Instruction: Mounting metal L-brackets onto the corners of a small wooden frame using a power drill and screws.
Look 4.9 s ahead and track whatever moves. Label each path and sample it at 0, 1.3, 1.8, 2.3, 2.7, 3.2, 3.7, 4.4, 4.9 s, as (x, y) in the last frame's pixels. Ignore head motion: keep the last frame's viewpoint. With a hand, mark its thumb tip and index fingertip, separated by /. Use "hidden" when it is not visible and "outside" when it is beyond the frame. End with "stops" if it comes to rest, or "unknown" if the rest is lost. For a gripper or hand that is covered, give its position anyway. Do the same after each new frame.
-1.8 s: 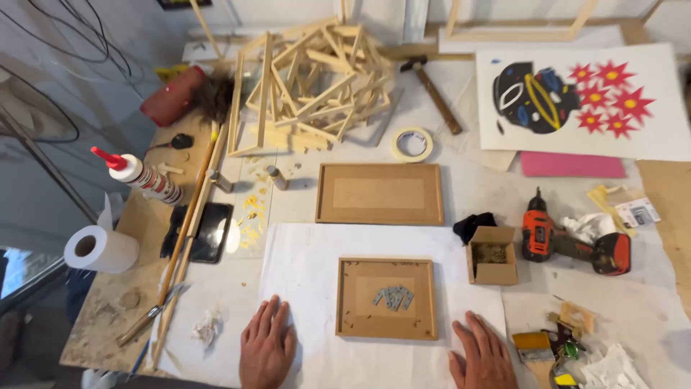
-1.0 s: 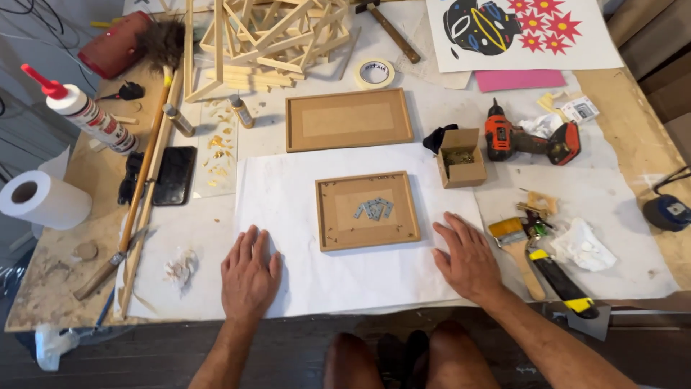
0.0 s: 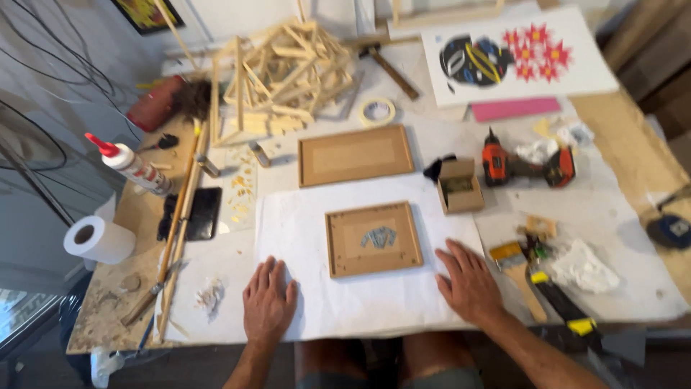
metal L-bracket: hidden hidden hidden (370, 240) (337, 285) (334, 269) stops
left hand: (293, 284)/(280, 261) (293, 281)/(279, 260) (291, 278)/(279, 260) (282, 276)/(282, 269) (338, 289)/(333, 280) (328, 271)/(316, 254) (330, 274)/(326, 257) (331, 272)/(331, 273) (325, 269)/(317, 253)
right hand: (438, 276)/(438, 251) (435, 271)/(436, 248) (377, 248)/(369, 228) (358, 252)/(355, 242) (340, 291)/(341, 270) (334, 267)/(337, 261) (336, 265)/(339, 263) (326, 268)/(324, 260) (334, 263)/(333, 256)

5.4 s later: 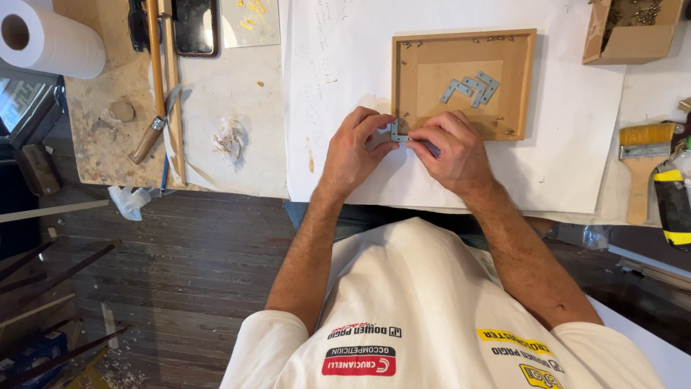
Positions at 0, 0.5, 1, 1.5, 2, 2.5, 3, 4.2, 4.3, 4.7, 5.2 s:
orange and black cordless drill: hidden hidden hidden hidden hidden hidden hidden hidden outside outside (516, 161)
left hand: (393, 144)/(393, 120) (395, 144)/(394, 121) (396, 144)/(393, 121) (396, 144)/(394, 121) (397, 145)/(393, 121) (399, 145)/(393, 118) (331, 109)/(339, 97) (313, 109)/(330, 95) (311, 108)/(328, 93) (314, 104)/(331, 91) (317, 105)/(333, 91)
right hand: (411, 139)/(413, 136) (411, 139)/(413, 135) (411, 139)/(413, 135) (411, 139)/(412, 134) (411, 140)/(413, 135) (412, 140)/(413, 134) (495, 115)/(482, 118) unknown

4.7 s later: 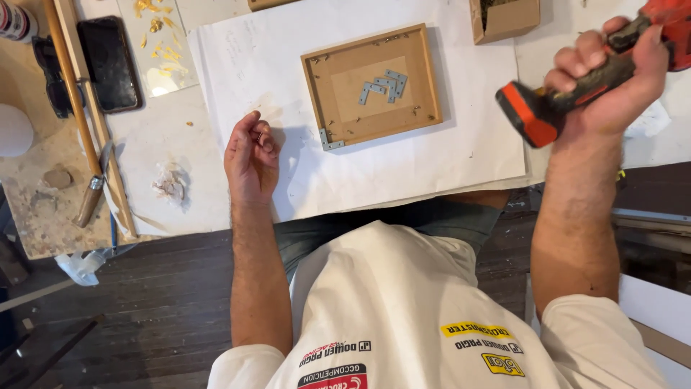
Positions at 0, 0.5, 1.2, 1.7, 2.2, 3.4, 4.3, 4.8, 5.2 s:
orange and black cordless drill: (615, 67) (430, 143) (403, 147) (404, 146) (429, 151) (442, 169) (433, 201) (434, 168) (422, 132)
small brass screw: hidden hidden hidden hidden (347, 120) (347, 135) (351, 174) (348, 159) (341, 129)
left hand: (241, 131)/(255, 116) (245, 131)/(257, 115) (245, 130)/(257, 113) (273, 132)/(275, 121) (349, 129)/(341, 121) (330, 135)/(340, 134) (340, 166)/(346, 171) (331, 167)/(328, 146) (329, 153)/(321, 139)
right hand: (648, 36)/(609, 33) (402, 159)/(404, 174) (384, 157)/(385, 161) (386, 160)/(379, 155) (417, 165)/(398, 155) (423, 188)/(414, 181) (407, 210)/(407, 201) (419, 191)/(415, 185) (412, 153)/(424, 143)

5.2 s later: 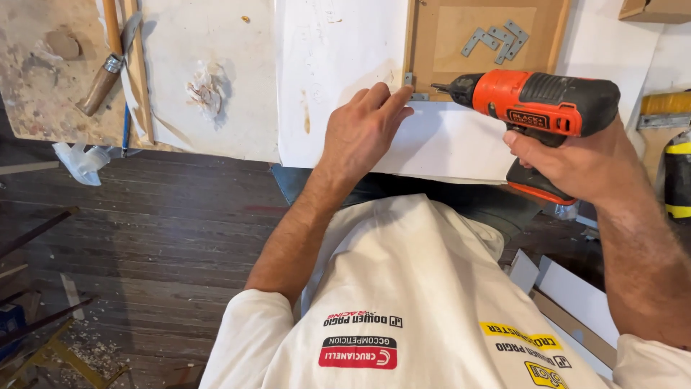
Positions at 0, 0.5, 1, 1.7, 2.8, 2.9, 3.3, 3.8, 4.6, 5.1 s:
orange and black cordless drill: (537, 117) (538, 125) (533, 136) (521, 112) (520, 119) (518, 114) (514, 110) (505, 108) (498, 106) (498, 106)
small brass screw: (435, 85) (418, 97) (425, 102) (429, 78) (428, 95) (427, 96) (423, 101) (419, 100) stops
left hand: (409, 109)/(407, 91) (422, 99)/(418, 86) (423, 109)/(418, 80) (404, 111)/(403, 85) (414, 95)/(395, 87) (408, 89)/(393, 88) (409, 102)/(393, 93) stops
right hand: (513, 138)/(533, 130) (510, 147)/(514, 149) (507, 154)/(531, 145) (506, 129)/(525, 123) (498, 126)/(505, 119) (498, 126)/(500, 105) (495, 127)/(499, 125) (489, 125)/(509, 138) (482, 122)/(482, 124) (484, 122)/(485, 124)

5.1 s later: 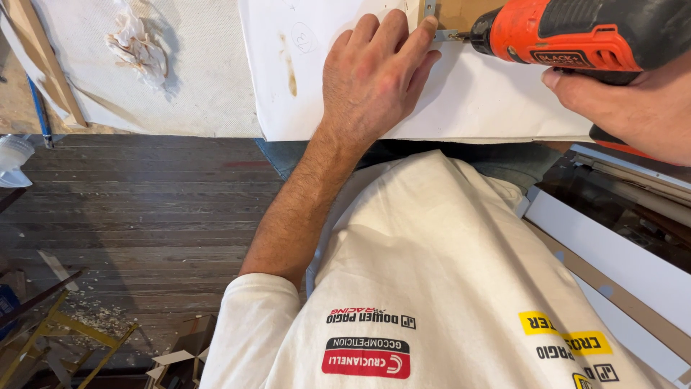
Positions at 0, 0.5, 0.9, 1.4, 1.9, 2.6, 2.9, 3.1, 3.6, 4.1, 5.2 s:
orange and black cordless drill: (578, 45) (584, 46) (582, 45) (571, 48) (566, 47) (568, 46) (567, 45) (567, 46) (566, 47) (566, 46) (560, 45)
right hand: (554, 70)/(550, 72) (552, 78)/(538, 52) (555, 75)/(553, 69) (552, 70)/(544, 65) (550, 73)/(555, 84) (549, 69)/(538, 59) (552, 68)/(558, 74) (552, 69)/(573, 85) (551, 70)/(539, 63) (550, 69)/(558, 78) (553, 65)/(598, 86)

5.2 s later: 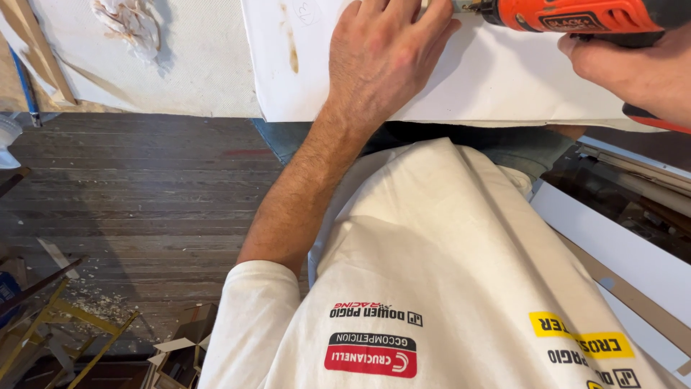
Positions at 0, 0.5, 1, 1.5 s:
left hand: (453, 11)/(437, 8) (472, 4)/outside (473, 6)/(456, 8) (475, 1)/(451, 8)
right hand: (573, 41)/(623, 62) (573, 35)/(619, 50) (575, 35)/(629, 45) (577, 30)/(628, 29)

